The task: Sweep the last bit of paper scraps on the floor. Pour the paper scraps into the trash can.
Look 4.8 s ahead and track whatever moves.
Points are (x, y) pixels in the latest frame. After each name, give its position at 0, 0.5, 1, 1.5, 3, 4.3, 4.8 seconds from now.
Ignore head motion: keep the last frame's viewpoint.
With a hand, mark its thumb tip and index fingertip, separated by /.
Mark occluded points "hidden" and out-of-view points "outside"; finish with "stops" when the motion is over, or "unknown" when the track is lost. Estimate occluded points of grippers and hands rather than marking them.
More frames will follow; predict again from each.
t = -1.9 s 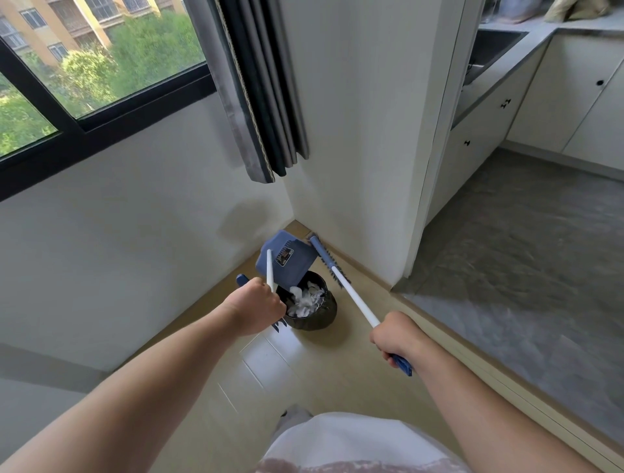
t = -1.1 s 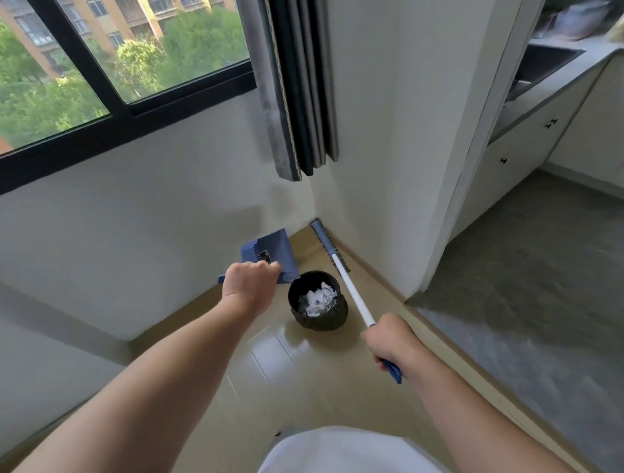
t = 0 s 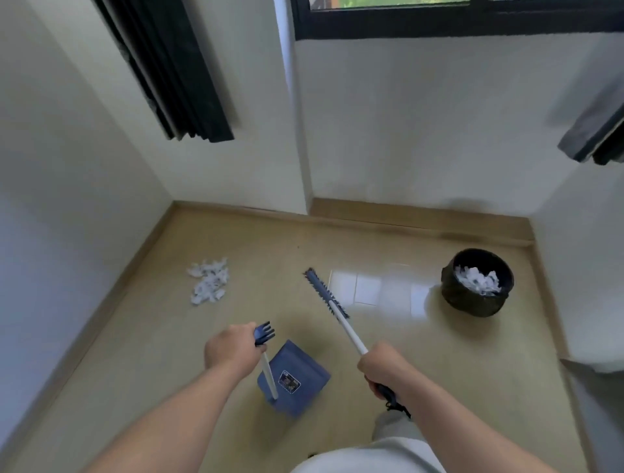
blue long-handled dustpan: (293, 378) (203, 374) (155, 299) (79, 274) (34, 266) (80, 234) (165, 191)
blue and white broom: (344, 325) (238, 325) (189, 259) (136, 238) (55, 265) (120, 228) (184, 207)
bunch of white paper scraps: (208, 291) (208, 291) (208, 291) (208, 291) (26, 261) (80, 233) (165, 188)
left hand: (266, 339)/(255, 341) (179, 359)/(168, 360) (119, 298)/(105, 302) (56, 268)/(46, 273) (19, 271)/(9, 275) (72, 205)/(71, 204) (139, 163)/(138, 158)
right hand: (375, 370)/(371, 373) (265, 353)/(259, 362) (198, 278)/(192, 276) (141, 252)/(137, 256) (60, 276)/(59, 282) (102, 260)/(98, 258) (159, 254)/(156, 250)

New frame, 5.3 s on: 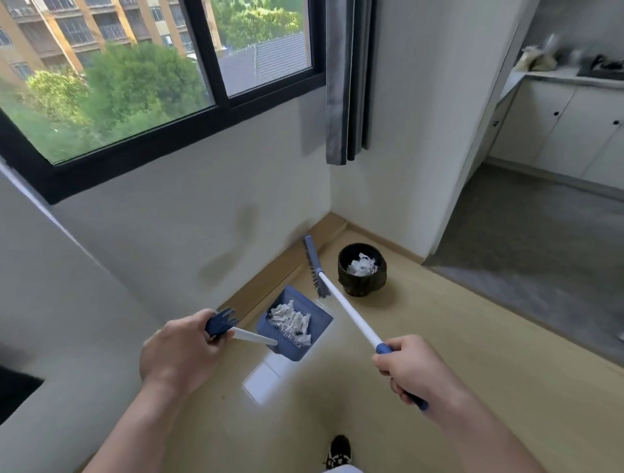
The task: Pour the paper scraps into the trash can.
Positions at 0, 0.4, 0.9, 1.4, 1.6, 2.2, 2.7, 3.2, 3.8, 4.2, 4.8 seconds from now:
blue long-handled dustpan: (292, 323) (326, 235) (377, 189) (381, 180) (381, 179) (379, 175) (377, 176) (378, 173) (383, 175) (385, 174) (379, 174)
blue and white broom: (344, 304) (375, 233) (421, 193) (424, 191) (424, 189) (417, 191) (415, 191) (418, 193) (424, 195) stops
bunch of white paper scraps: (291, 323) (326, 235) (377, 190) (387, 192) (387, 195) (388, 199) (387, 205) (388, 209) (388, 211) stops
left hand: (233, 327)/(220, 329) (291, 234)/(279, 234) (356, 195)/(354, 194) (368, 187)/(376, 184) (369, 184)/(376, 187) (366, 182)/(372, 184) (363, 183)/(369, 187) (364, 191)/(366, 196) (369, 196)/(368, 200) (368, 199)/(367, 203) (372, 190)/(374, 195)
right hand: (380, 362)/(376, 358) (404, 273)/(406, 278) (447, 221)/(444, 224) (447, 217)/(444, 220) (446, 215)/(445, 216) (439, 217)/(436, 220) (436, 217)/(433, 220) (439, 219)/(435, 222) (444, 222)/(439, 225) stops

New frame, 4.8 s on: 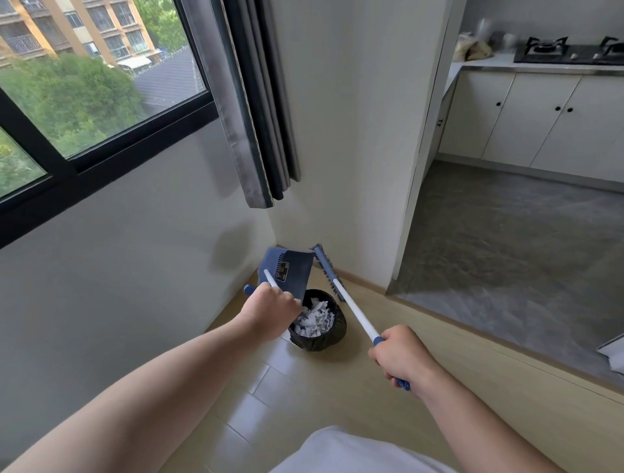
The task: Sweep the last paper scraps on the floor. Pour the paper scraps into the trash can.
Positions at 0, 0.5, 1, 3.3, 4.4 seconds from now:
blue long-handled dustpan: (285, 272) (238, 328) outside hidden hidden
blue and white broom: (350, 302) (327, 298) (258, 375) outside hidden
left hand: (275, 305)/(281, 306) (227, 287)/(231, 280) (142, 443)/(128, 449) unknown
right hand: (382, 355)/(377, 357) (364, 343)/(358, 342) (307, 398)/(306, 401) outside unknown

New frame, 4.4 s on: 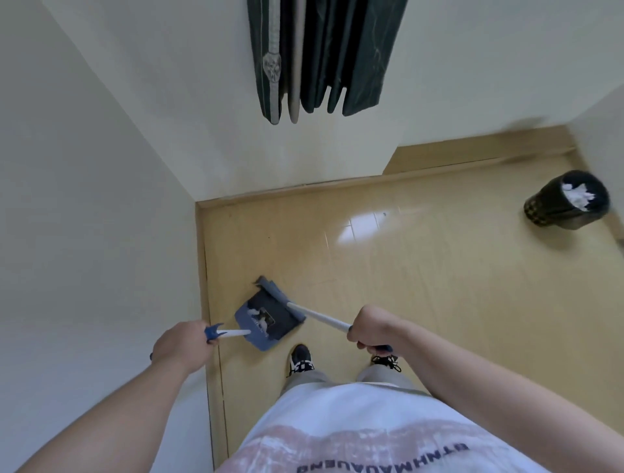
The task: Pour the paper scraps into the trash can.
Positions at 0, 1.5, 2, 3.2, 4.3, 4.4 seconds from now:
blue long-handled dustpan: (266, 318) (505, 299) (619, 313) outside outside outside
blue and white broom: (317, 316) (605, 258) outside outside outside outside
bunch of white paper scraps: (261, 319) (507, 300) outside outside outside outside
left hand: (216, 334)/(206, 342) (513, 213)/(456, 247) (594, 229)/(584, 225) outside outside outside
right hand: (359, 337)/(360, 343) (601, 307)/(599, 307) outside outside outside outside

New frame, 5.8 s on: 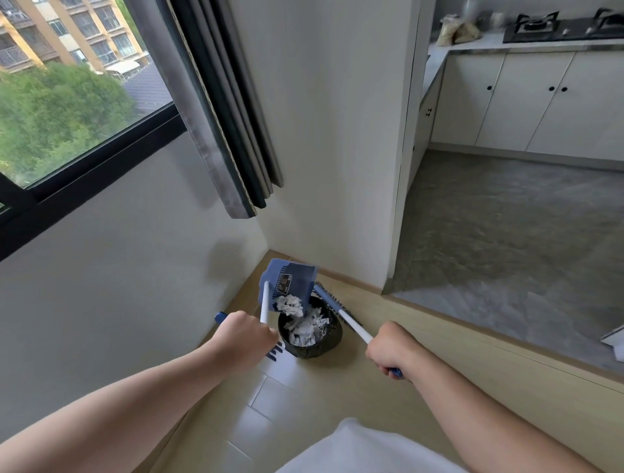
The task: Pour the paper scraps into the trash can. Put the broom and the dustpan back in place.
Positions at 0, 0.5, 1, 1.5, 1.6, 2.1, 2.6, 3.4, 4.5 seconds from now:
blue long-handled dustpan: (287, 285) (289, 290) (283, 290) (272, 312) (262, 329) (309, 425) (372, 424) (371, 375) (378, 362)
blue and white broom: (351, 322) (355, 323) (354, 330) (360, 320) (358, 317) (380, 344) (380, 334) (372, 335) (377, 333)
bunch of white paper scraps: (291, 306) (308, 333) (308, 333) (308, 333) (308, 333) (308, 333) hidden hidden hidden
left hand: (251, 334)/(259, 333) (250, 329)/(261, 328) (248, 334)/(257, 332) (246, 297)/(252, 293) (239, 290)/(243, 286) (266, 334)/(260, 328) (332, 347)/(335, 329) (361, 322)/(373, 303) (312, 317)/(312, 291)
right hand: (381, 354)/(375, 358) (386, 355)/(379, 357) (386, 362)/(378, 364) (366, 348)/(358, 335) (364, 340)/(353, 333) (341, 268)/(357, 278) (330, 252)/(350, 274) (353, 240)/(379, 259) (358, 266)/(379, 287)

